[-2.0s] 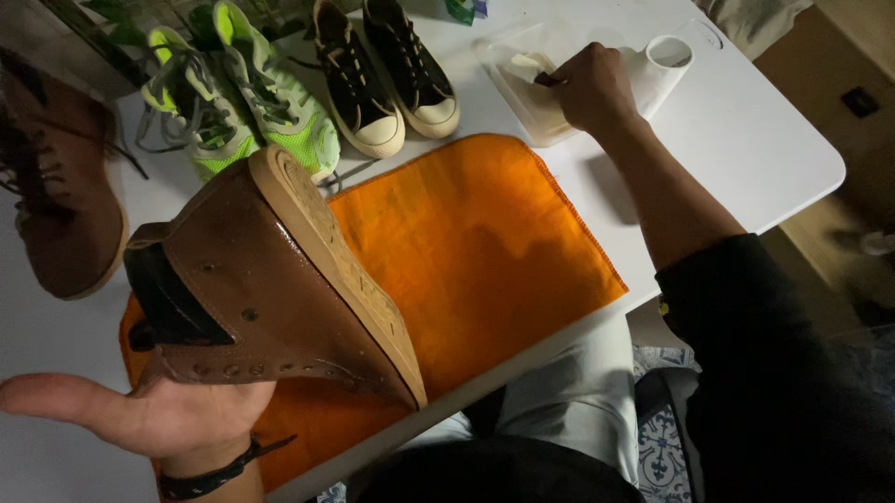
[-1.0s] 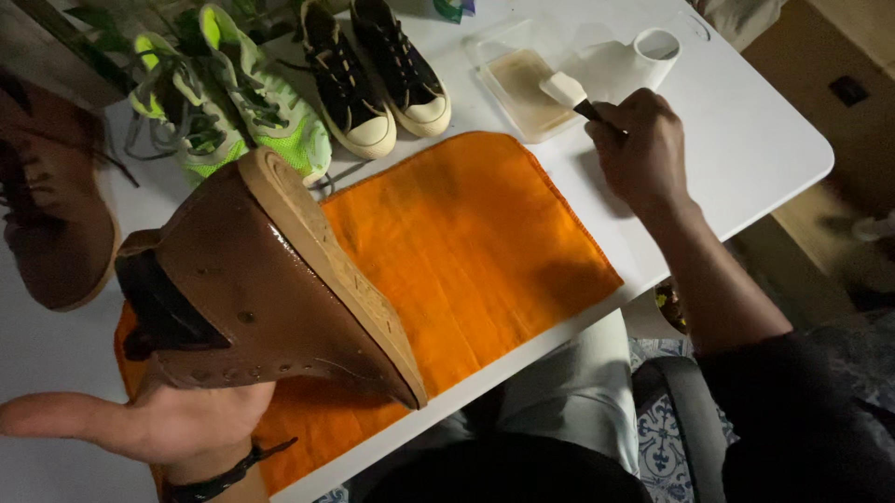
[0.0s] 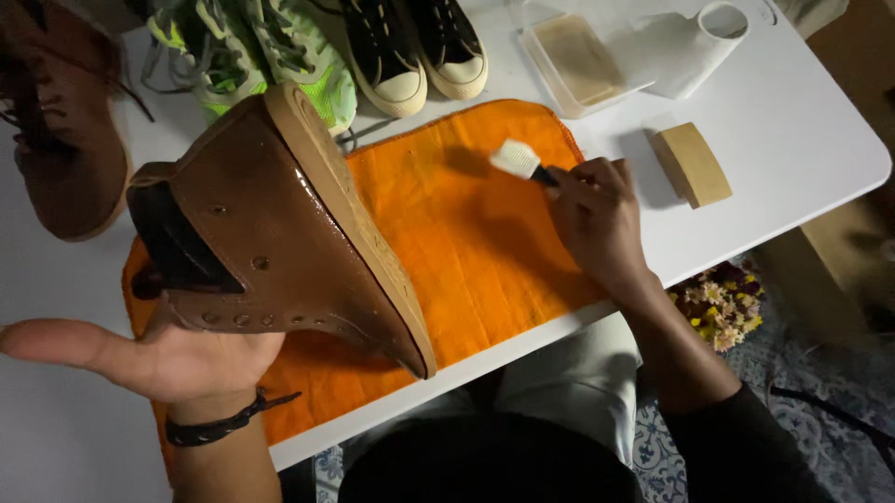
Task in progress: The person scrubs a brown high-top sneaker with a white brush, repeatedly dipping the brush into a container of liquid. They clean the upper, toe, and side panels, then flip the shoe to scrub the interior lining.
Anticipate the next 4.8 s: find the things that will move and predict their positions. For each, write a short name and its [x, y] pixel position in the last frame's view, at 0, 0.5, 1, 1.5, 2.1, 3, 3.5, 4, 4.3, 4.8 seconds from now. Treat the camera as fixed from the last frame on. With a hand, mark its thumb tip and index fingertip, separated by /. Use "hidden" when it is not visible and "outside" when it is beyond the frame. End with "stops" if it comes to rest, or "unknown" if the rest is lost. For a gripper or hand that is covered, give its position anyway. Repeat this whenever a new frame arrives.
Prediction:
brown leather high-top sneaker: [280, 238] [281, 240] [301, 239] [285, 248] [277, 279] [301, 195] [310, 221] [328, 225] [322, 230] [348, 214]
white brush with black handle: [537, 170] [533, 174] [515, 168] [433, 194] [431, 198] [412, 194] [387, 270] [401, 272] [377, 251] [421, 271]
left hand: [38, 342]/[198, 162] [41, 338]/[191, 155] [83, 336]/[240, 186] [180, 357]/[246, 270] [238, 336]/[282, 343] [235, 240]/[239, 248] [236, 250]/[291, 323] [262, 247]/[266, 295] [259, 261]/[325, 276] [332, 281]/[269, 258]
right hand: [547, 188]/[545, 172] [552, 188]/[542, 173] [523, 207]/[508, 204] [446, 232]/[431, 230] [441, 236]/[430, 234] [449, 191]/[424, 176] [409, 242]/[412, 230] [404, 258]/[421, 258] [398, 227]/[390, 226] [441, 245]/[467, 223]

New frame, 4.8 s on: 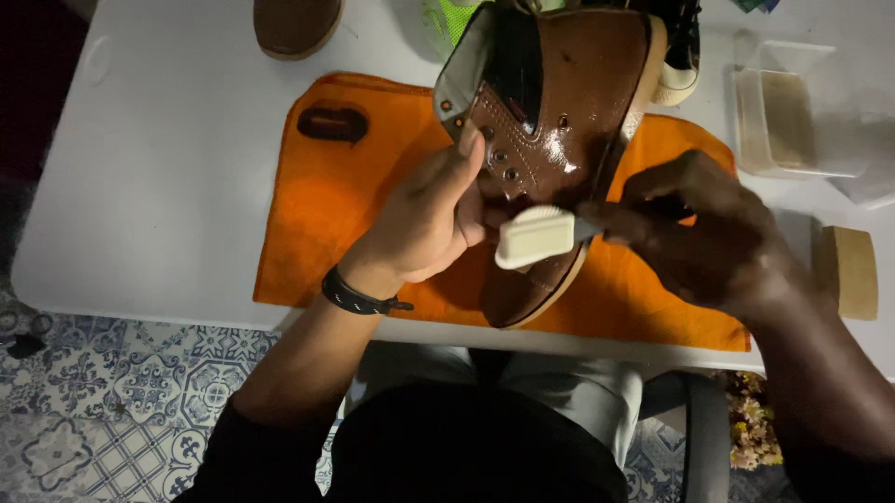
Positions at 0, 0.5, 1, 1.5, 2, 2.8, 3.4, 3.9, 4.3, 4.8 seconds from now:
brown leather high-top sneaker: [552, 142] [549, 145] [548, 140] [546, 138] [541, 138] stops
white brush with black handle: [566, 231] [570, 229] [597, 185] [599, 178] [606, 174] [558, 204] [625, 170] [616, 177] [607, 178] [618, 156]
left hand: [483, 199]/[483, 142] [473, 140]/[465, 190] [466, 138]/[545, 152] [470, 133]/[502, 166] [466, 132]/[494, 159] [461, 132]/[485, 183] [466, 131]/[512, 107] [465, 132]/[444, 179] [465, 131]/[487, 154] [461, 134]/[530, 144]
right hand: [601, 216]/[640, 207] [606, 224]/[598, 209] [629, 188]/[634, 184] [633, 175]/[631, 158] [637, 162]/[632, 156] [580, 184]/[661, 157] [672, 149]/[651, 153] [652, 160]/[636, 158] [652, 153]/[630, 153] [663, 133]/[642, 132]

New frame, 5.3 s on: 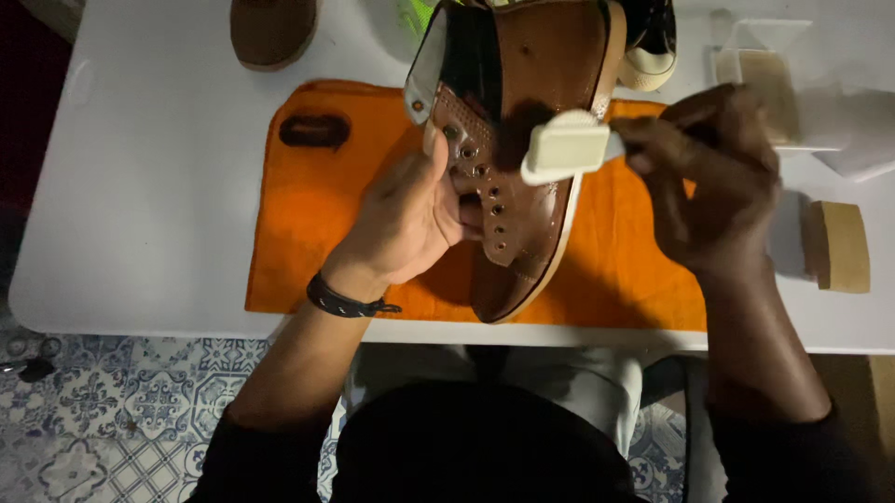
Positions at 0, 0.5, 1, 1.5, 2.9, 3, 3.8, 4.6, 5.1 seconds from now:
white brush with black handle: [598, 145] [577, 190] [559, 238] [572, 241] [578, 203] [609, 147] [555, 206] [522, 227] [530, 222]
left hand: [440, 134]/[514, 138] [440, 138]/[505, 131] [434, 137]/[507, 139] [430, 132]/[505, 139] [435, 132]/[507, 139] [438, 128]/[521, 135] [436, 128]/[494, 132] [428, 129]/[432, 221] [416, 126]/[432, 217]
right hand: [635, 139]/[626, 124] [622, 183]/[610, 169] [593, 228]/[579, 212] [612, 223]/[589, 217] [624, 201]/[624, 199] [642, 156]/[633, 137] [591, 197]/[579, 186] [563, 205]/[550, 209] [547, 202]/[602, 186]

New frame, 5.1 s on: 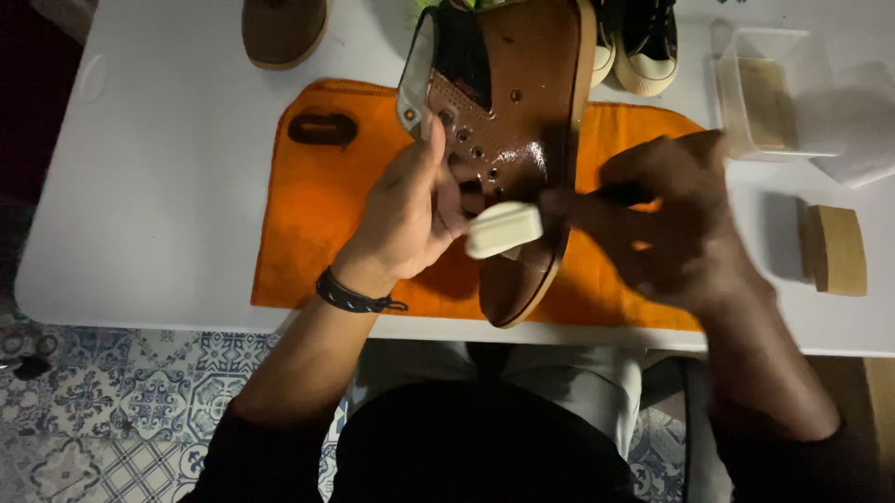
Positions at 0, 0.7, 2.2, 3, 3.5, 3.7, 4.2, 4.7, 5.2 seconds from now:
brown leather high-top sneaker: [509, 129] [500, 119] [506, 149] [510, 146] [515, 133] [514, 131] [512, 117] [518, 133] [514, 135]
white brush with black handle: [534, 221] [558, 201] [572, 171] [535, 199] [527, 213] [576, 184] [560, 145] [547, 192] [543, 226]
left hand: [424, 125]/[437, 215] [436, 117]/[490, 126] [475, 143]/[470, 143] [483, 148]/[486, 140] [480, 144]/[464, 188] [481, 144]/[502, 168] [471, 152]/[506, 147] [478, 153]/[486, 166] [473, 147]/[475, 171]
right hand: [551, 201]/[605, 187] [605, 175]/[583, 190] [611, 169]/[598, 152] [570, 199]/[558, 186] [560, 199]/[541, 195] [613, 173]/[604, 165] [599, 143]/[589, 123] [592, 181]/[574, 168] [580, 211]/[563, 203]

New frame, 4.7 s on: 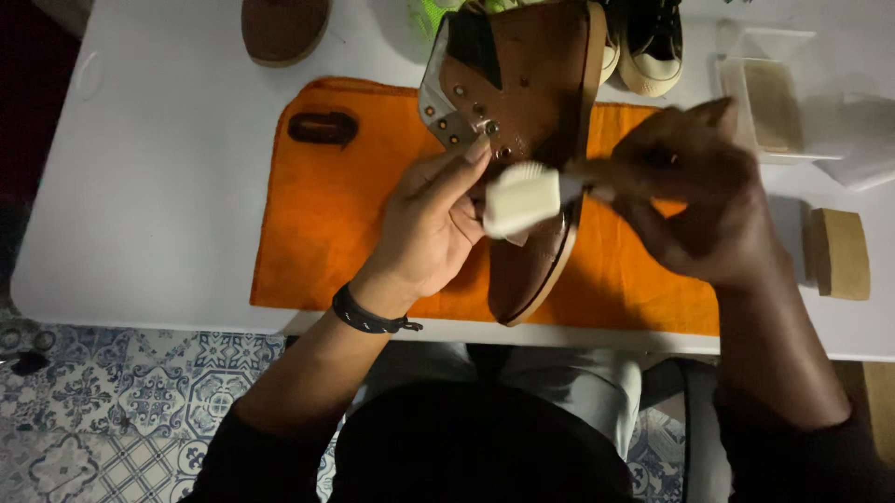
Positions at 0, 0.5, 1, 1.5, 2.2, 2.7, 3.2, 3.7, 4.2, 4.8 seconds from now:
brown leather high-top sneaker: [524, 131] [520, 133] [525, 130] [521, 135] [525, 136] [528, 133] [537, 119] [537, 111] [517, 112] [517, 107]
white brush with black handle: [552, 191] [548, 226] [567, 196] [596, 165] [542, 225] [582, 185] [579, 144] [556, 153] [596, 112] [586, 224]
left hand: [483, 151]/[491, 165] [478, 145]/[480, 170] [483, 140]/[490, 167] [481, 146]/[491, 157] [483, 143]/[467, 185] [485, 146]/[482, 161] [488, 152]/[519, 165] [452, 161]/[460, 182] [429, 147]/[429, 167] [427, 165]/[490, 164]
right hand: [599, 180]/[581, 167] [586, 211]/[568, 203] [607, 177]/[595, 175] [627, 142]/[619, 139] [575, 208]/[568, 204] [621, 168]/[614, 176] [612, 135]/[599, 120] [596, 132]/[580, 124] [652, 113]/[630, 92] [624, 212]/[626, 196]

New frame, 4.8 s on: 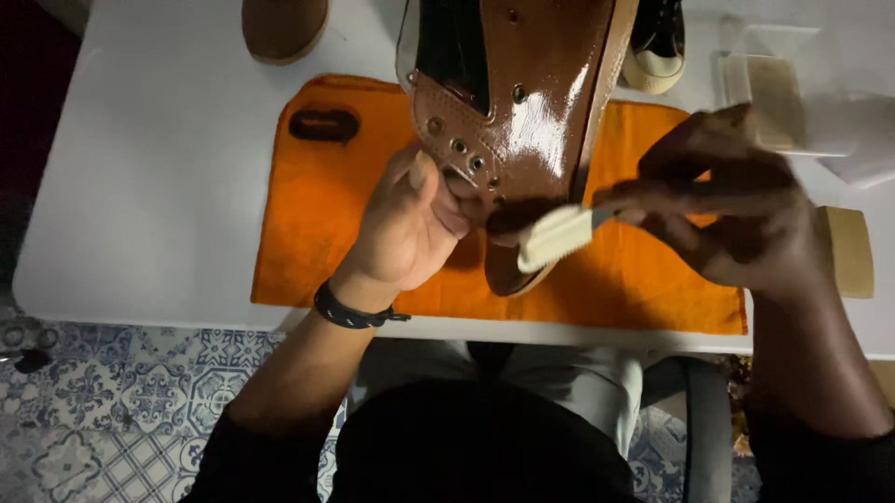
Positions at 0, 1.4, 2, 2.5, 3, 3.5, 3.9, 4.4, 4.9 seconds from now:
brown leather high-top sneaker: [515, 106] [513, 110] [519, 108] [522, 101] [542, 144] [536, 116] [533, 113] [541, 117] [539, 93]
white brush with black handle: [585, 224] [591, 231] [577, 196] [523, 175] [514, 117] [535, 174] [529, 174] [522, 147] [569, 134]
left hand: [425, 164]/[488, 164] [421, 170]/[483, 137] [420, 166]/[502, 140] [399, 163]/[424, 212] [381, 149]/[523, 115] [372, 148]/[512, 157] [364, 149]/[502, 152] [355, 148]/[524, 137] [342, 137]/[507, 107]
right hand: [623, 211]/[624, 195] [620, 223]/[609, 211] [623, 191]/[623, 209] [570, 139]/[550, 143] [594, 77]/[546, 78] [584, 150]/[560, 140] [588, 151]/[553, 139] [593, 105]/[549, 101] [622, 106]/[601, 109]

